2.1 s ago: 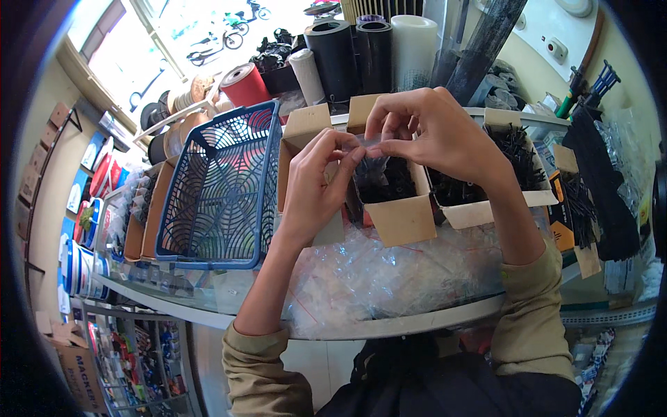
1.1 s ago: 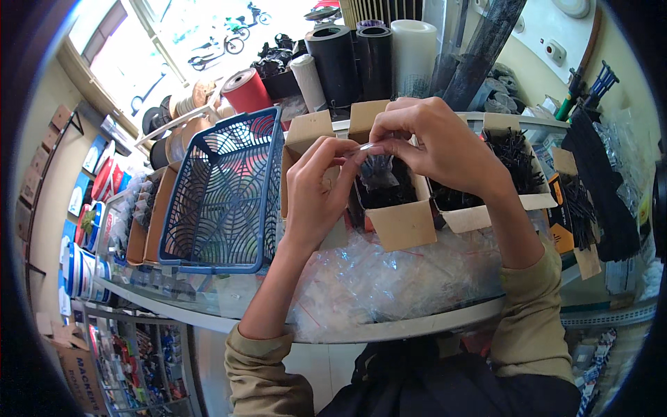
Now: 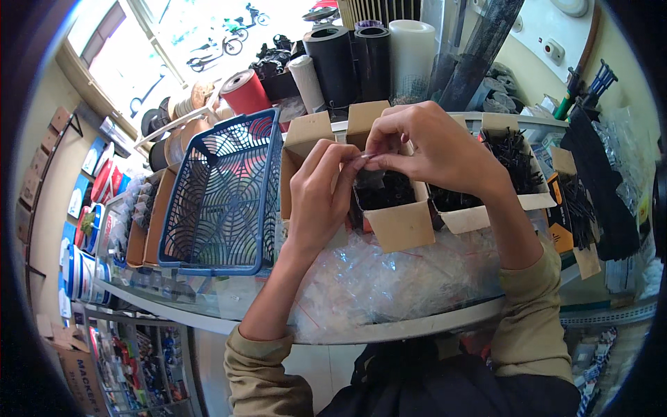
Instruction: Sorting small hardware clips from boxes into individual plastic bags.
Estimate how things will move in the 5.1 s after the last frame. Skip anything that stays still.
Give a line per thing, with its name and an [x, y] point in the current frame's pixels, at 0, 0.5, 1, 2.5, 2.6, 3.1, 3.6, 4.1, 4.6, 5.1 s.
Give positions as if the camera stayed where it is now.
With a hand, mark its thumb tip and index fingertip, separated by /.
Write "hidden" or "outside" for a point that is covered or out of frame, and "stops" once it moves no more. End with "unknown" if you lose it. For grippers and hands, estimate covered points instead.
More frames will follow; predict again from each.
small clear zip bag filled with black screws: [370, 175] [379, 168] [373, 172] [385, 177] [379, 173] [381, 173] [376, 179] [389, 173] [394, 180] [396, 190]
left hand: [360, 161]/[355, 155] [359, 159]/[352, 151] [358, 163]/[354, 153] [361, 167]/[359, 159] [359, 163]/[357, 157] [362, 167]/[359, 159] [365, 173]/[361, 168] [374, 175]/[369, 167] [375, 181]/[371, 175] [377, 182]/[376, 174]
right hand: [381, 160]/[376, 152] [385, 150]/[384, 143] [377, 154]/[376, 143] [393, 154]/[390, 149] [393, 151]/[389, 146] [386, 153]/[386, 148] [385, 166]/[383, 157] [398, 158]/[396, 149] [408, 166]/[411, 160] [405, 171]/[405, 166]

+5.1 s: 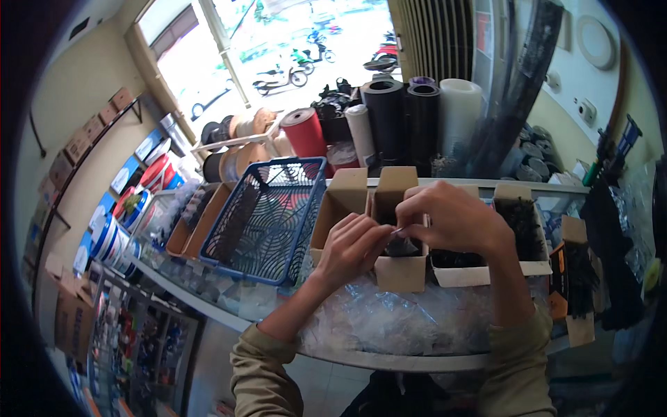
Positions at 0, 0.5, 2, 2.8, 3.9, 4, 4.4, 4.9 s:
small clear zip bag filled with black screws: [400, 243] [368, 207] hidden hidden hidden hidden hidden hidden
small clear zip bag with red seal line: hidden hidden hidden hidden [473, 312] [473, 311] [469, 320] [384, 227]
left hand: [388, 234]/[388, 228] [340, 200]/[337, 191] [179, 216]/[177, 216] [307, 295]/[303, 289] [454, 326]/[470, 306] [456, 330]/[471, 308] [456, 329]/[456, 279] [392, 227]/[384, 200]
right hand: [409, 229]/[410, 225] [389, 186]/[394, 179] [191, 207]/[191, 199] [398, 292]/[402, 285] [472, 320]/[481, 312] [471, 323]/[480, 315] [453, 334]/[492, 307] [415, 237]/[418, 229]

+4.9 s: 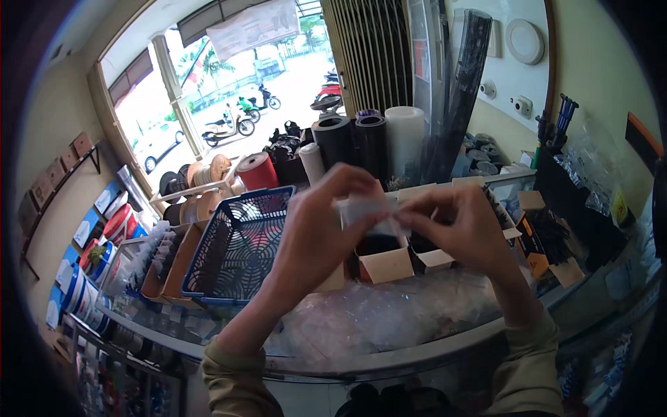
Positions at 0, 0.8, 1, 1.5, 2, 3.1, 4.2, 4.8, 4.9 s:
small clear zip bag with red seal line: [373, 214] [346, 184] [350, 178] [355, 176] [346, 179] [354, 182] [352, 199] [322, 185] [310, 178]
left hand: [381, 211]/[371, 188] [344, 177]/[343, 170] [342, 184]/[337, 176] [351, 180]/[331, 160] [348, 173]/[334, 161] [356, 190]/[359, 152] [365, 212]/[354, 174] [340, 194]/[325, 176] [334, 190]/[315, 175]
right hand: [402, 217]/[401, 213] [344, 188]/[348, 171] [348, 195]/[360, 168] [355, 190]/[370, 160] [355, 181]/[367, 160] [367, 176]/[376, 164] [383, 201]/[351, 190] [384, 200]/[352, 181] [380, 203]/[358, 184]

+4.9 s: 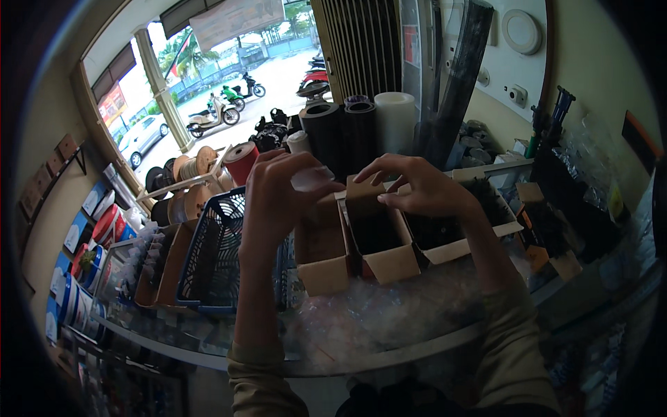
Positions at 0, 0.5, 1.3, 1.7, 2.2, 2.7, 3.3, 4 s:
small clear zip bag with red seal line: [312, 178] [317, 167] [342, 216] [351, 230] [347, 232] [340, 228] [324, 223] [330, 226]
small bunch of black screws: hidden hidden hidden hidden hidden [353, 195] [316, 200] [331, 221]
left hand: [337, 190]/[317, 174] [342, 181]/[318, 165] [357, 216]/[338, 213] [361, 228]/[343, 225] [360, 234]/[342, 229] [359, 231]/[340, 232] [345, 220]/[338, 228] [353, 227]/[339, 230]
right hand: [383, 201]/[360, 183] [373, 235]/[378, 223] [374, 235]/[376, 223] [379, 236]/[380, 225] [378, 223]/[376, 213] [357, 197]/[357, 190] [329, 214]/[331, 204] [346, 225]/[339, 213]

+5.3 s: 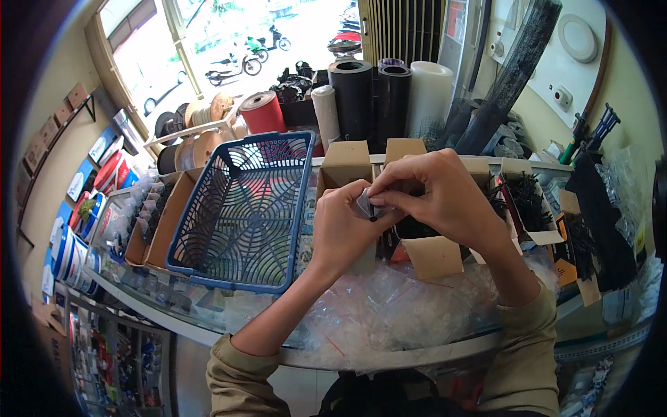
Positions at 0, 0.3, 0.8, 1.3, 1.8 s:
left hand: [401, 212]/[379, 206] [399, 213]/[378, 205] [400, 206]/[379, 207] [399, 205]/[378, 204] [386, 208]/[379, 198]
right hand: [382, 200]/[375, 191] [382, 204]/[373, 194] [386, 194]/[377, 184] [371, 188]/[367, 170] [369, 222]/[379, 204]

